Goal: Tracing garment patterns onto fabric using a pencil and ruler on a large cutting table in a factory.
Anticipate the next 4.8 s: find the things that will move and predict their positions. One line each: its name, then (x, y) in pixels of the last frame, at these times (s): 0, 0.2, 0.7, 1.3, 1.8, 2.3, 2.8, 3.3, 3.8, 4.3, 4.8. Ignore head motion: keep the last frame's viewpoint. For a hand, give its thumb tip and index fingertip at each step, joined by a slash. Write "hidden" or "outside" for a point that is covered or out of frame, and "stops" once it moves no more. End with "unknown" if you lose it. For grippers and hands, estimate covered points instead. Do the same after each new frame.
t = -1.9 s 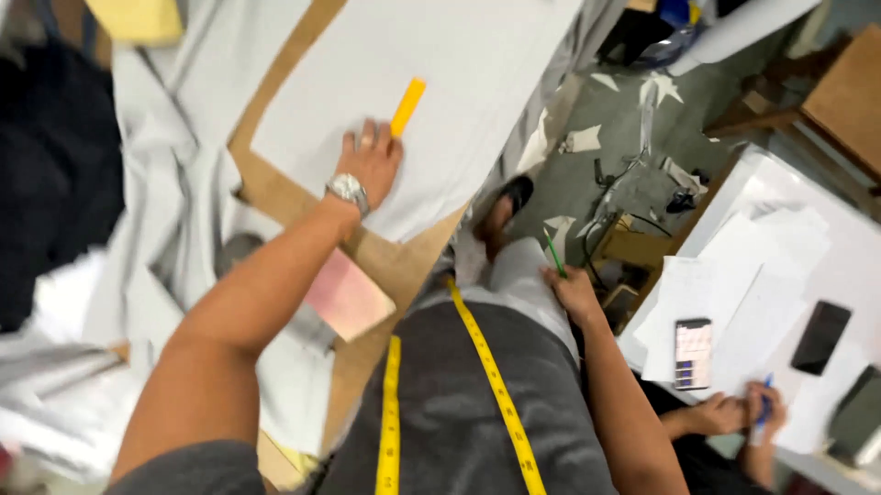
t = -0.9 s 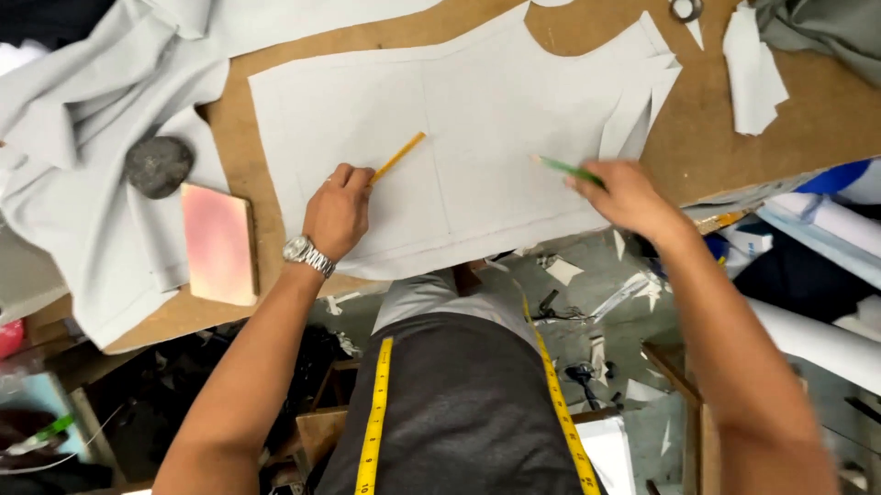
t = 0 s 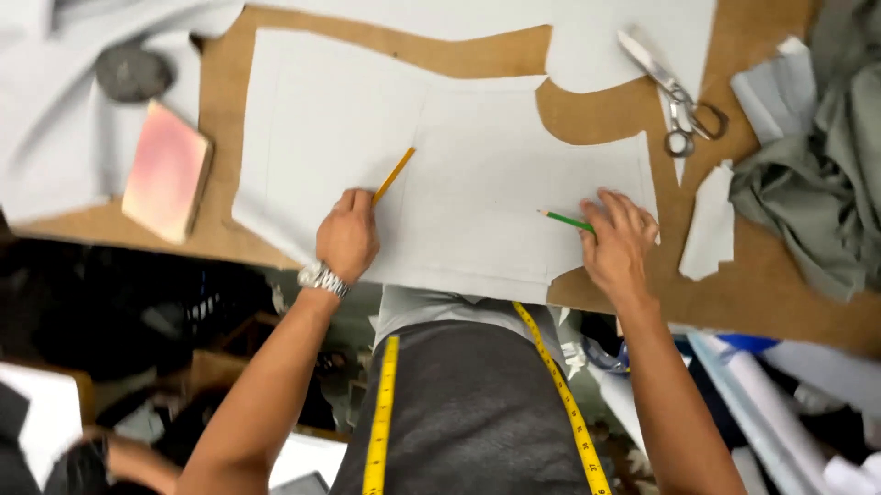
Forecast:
yellow ruler: (369, 205) (374, 224) (393, 206) (534, 204) (486, 213) (520, 211) (549, 217) (579, 182) (605, 195) (548, 175) (584, 161)
green pencil: (571, 221) (584, 237) (472, 215) (583, 244) (535, 260) (564, 255) (593, 259) (652, 221) (678, 213) (619, 198) (635, 194)
light grey cut fabric panel: (440, 179) (443, 190) (485, 173) (485, 173) (467, 161) (497, 180) (453, 177) (465, 180) (465, 180) (465, 180) (470, 175)
left hand: (367, 212)/(369, 202) (377, 224)/(379, 212) (381, 199)/(381, 196) (336, 191)/(298, 171) (317, 176)/(318, 177) (366, 202)/(372, 199) (290, 205)/(263, 192) (472, 251)/(439, 230) (526, 274)/(512, 256) (413, 211)/(397, 194) unknown
right hand: (584, 227)/(583, 205) (596, 237)/(595, 220) (461, 241)/(448, 231) (571, 252)/(576, 260) (518, 266)/(518, 263) (546, 262)/(544, 261) (577, 264)/(573, 268) (637, 223)/(637, 223) (675, 216)/(670, 213) (615, 201)/(609, 194) (656, 198)/(644, 189)

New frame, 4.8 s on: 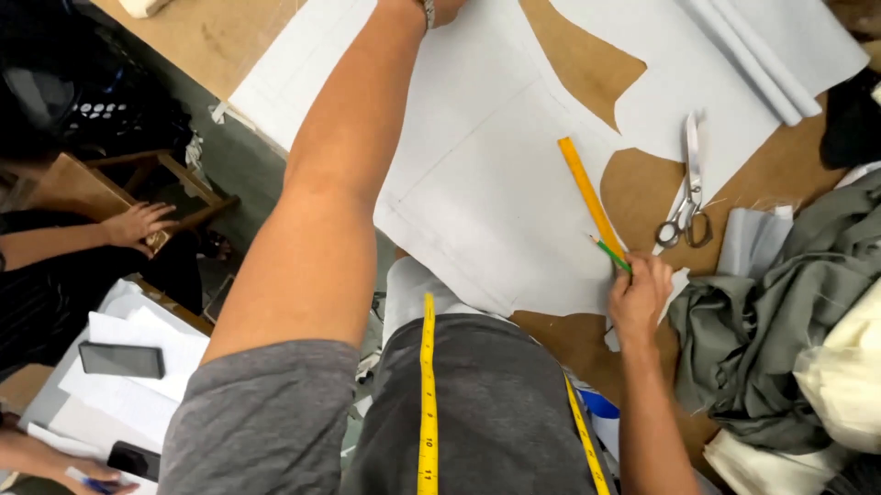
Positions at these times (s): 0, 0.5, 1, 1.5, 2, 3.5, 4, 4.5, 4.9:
yellow ruler: (592, 203) (583, 297) (528, 288) (526, 294) (515, 166) (473, 126) (483, 134) (486, 137) (492, 148)
green pencil: (614, 257) (647, 371) (563, 323) (568, 329) (567, 214) (453, 56) (480, 91) (506, 124) (525, 149)
light grey cut fabric panel: (482, 151) (545, 145) (494, 151) (484, 152) (497, 151) stops
right hand: (628, 271)/(624, 257) (665, 357)/(661, 340) (585, 321)/(578, 311) (585, 330)/(575, 321) (565, 220)/(560, 213) (476, 66)/(467, 55) unknown

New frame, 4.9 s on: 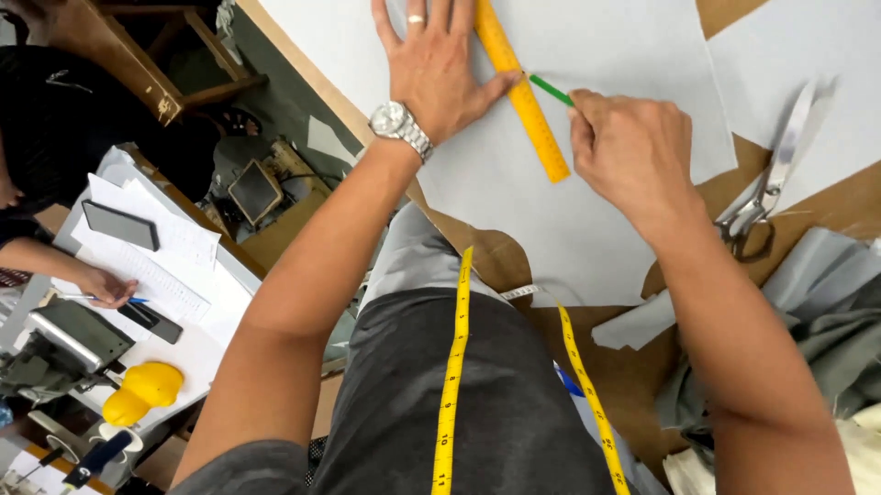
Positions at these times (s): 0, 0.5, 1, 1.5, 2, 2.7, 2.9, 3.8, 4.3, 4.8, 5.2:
yellow ruler: (515, 81) (549, 143) (540, 142) (537, 196) (542, 188) (545, 156) (545, 156) (557, 167) (550, 159) (549, 165) (548, 169)
green pencil: (555, 92) (556, 77) (626, 176) (569, 251) (583, 195) (551, 100) (550, 101) (553, 121) (613, 124) (566, 101) (572, 105)
left hand: (527, 74)/outside (563, 146)/(516, 62) (559, 155)/(518, 69) (463, 205)/(431, 153) (520, 181)/(496, 119) (562, 160)/(516, 86) (561, 158)/(510, 85) (564, 156)/(507, 86) (563, 159)/(515, 84) (560, 160)/(529, 74) (557, 164)/(529, 83)
right hand: (584, 113)/(577, 107) (584, 94)/(601, 119) (652, 205)/(646, 187) (570, 261)/(586, 249) (590, 216)/(594, 195) (580, 109)/(574, 104) (577, 109)/(571, 108) (582, 138)/(589, 151) (636, 146)/(626, 134) (593, 118)/(587, 112) (592, 116)/(584, 112)

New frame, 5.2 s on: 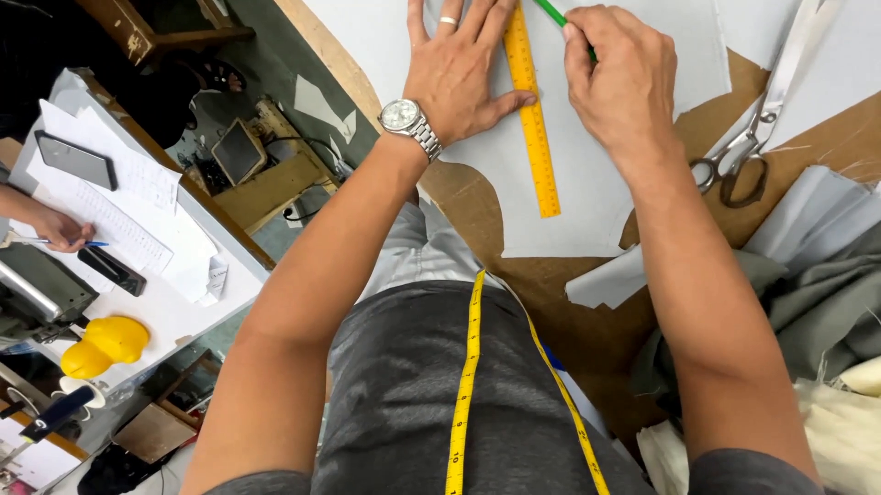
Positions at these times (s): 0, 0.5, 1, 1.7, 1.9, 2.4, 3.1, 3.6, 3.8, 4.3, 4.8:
yellow ruler: (529, 100) (530, 103) (518, 118) (483, 34) outside outside outside outside outside (597, 75) (612, 99)
green pencil: (555, 15) (550, 24) (598, 112) (506, 88) outside outside outside (487, 49) (522, 85) (562, 167) (582, 186)
light grey cut fabric panel: (544, 41) (544, 41) (544, 41) (544, 41) (544, 41) (544, 41) (544, 41) (544, 41) (544, 41) (544, 41) (494, 6)
left hand: (539, 95)/outside (538, 95)/outside (532, 119)/(506, 24) outside outside outside outside outside outside outside outside
right hand: (576, 27)/(568, 25) (566, 38)/(563, 47) (621, 143)/(616, 134) (492, 110)/(513, 114) outside outside outside (473, 78)/(501, 55) (502, 101)/(518, 101) (539, 167)/(545, 174) (567, 190)/(571, 200)

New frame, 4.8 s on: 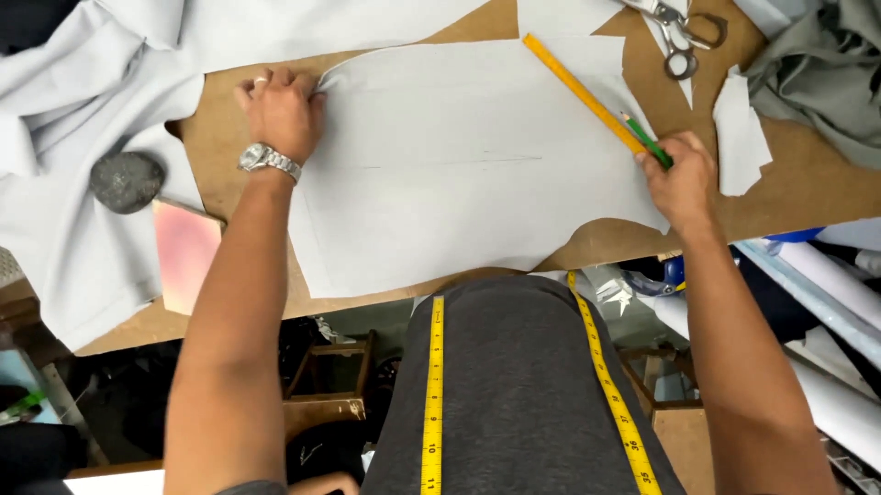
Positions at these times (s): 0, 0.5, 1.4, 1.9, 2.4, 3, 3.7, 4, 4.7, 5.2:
yellow ruler: (589, 99) (686, 181) (586, 175) (555, 165) (506, 191) (513, 189) (526, 175) stops
green pencil: (646, 140) (679, 187) (619, 174) (632, 166) (525, 133) (487, 173) (478, 167) (506, 167) (487, 155) (481, 156)
light grey cut fabric panel: (468, 158) (437, 133) (480, 146) stops
left hand: (316, 98)/(308, 90) (266, 245)/(265, 237) (339, 226)/(299, 207) (370, 209)/(334, 191) (524, 188)/(461, 186) (529, 176)/(462, 192) (536, 165)/(472, 185) (538, 166)/(472, 186) (533, 167)/(466, 174) (535, 171)/(471, 170)
right hand: (643, 153)/(653, 153) (714, 187)/(696, 178) (624, 191)/(616, 175) (632, 180)/(640, 178) (548, 142)/(534, 129) (506, 160)/(491, 160) (494, 148)/(507, 147) (530, 148)/(556, 141) (508, 144)/(496, 144) (503, 141)/(495, 147)

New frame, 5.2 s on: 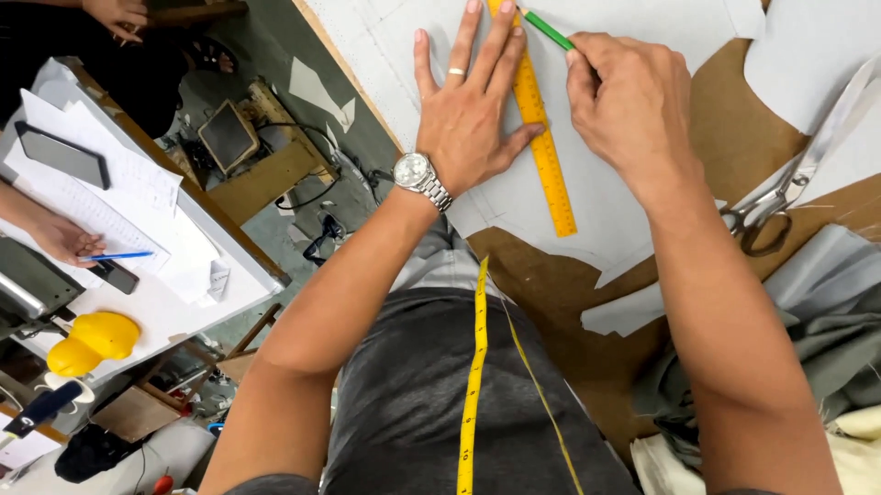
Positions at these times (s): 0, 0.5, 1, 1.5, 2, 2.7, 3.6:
yellow ruler: (534, 114) (537, 118) (521, 106) (529, 114) (535, 120) (542, 174) outside
green pencil: (549, 32) (579, 145) (549, 54) (535, 43) (543, 40) (578, 232) (517, 19)
left hand: (545, 125)/(521, 28) (547, 123)/(521, 25) (534, 123)/(494, 32) (539, 118)/(499, 27) (543, 117)/(502, 29) (504, 175)/(483, 94) outside
right hand: (580, 57)/(567, 49) (600, 159)/(593, 149) (573, 82)/(566, 63) (560, 67)/(553, 46) (560, 56)/(565, 56) (566, 245)/(587, 229) (496, 43)/(519, 30)

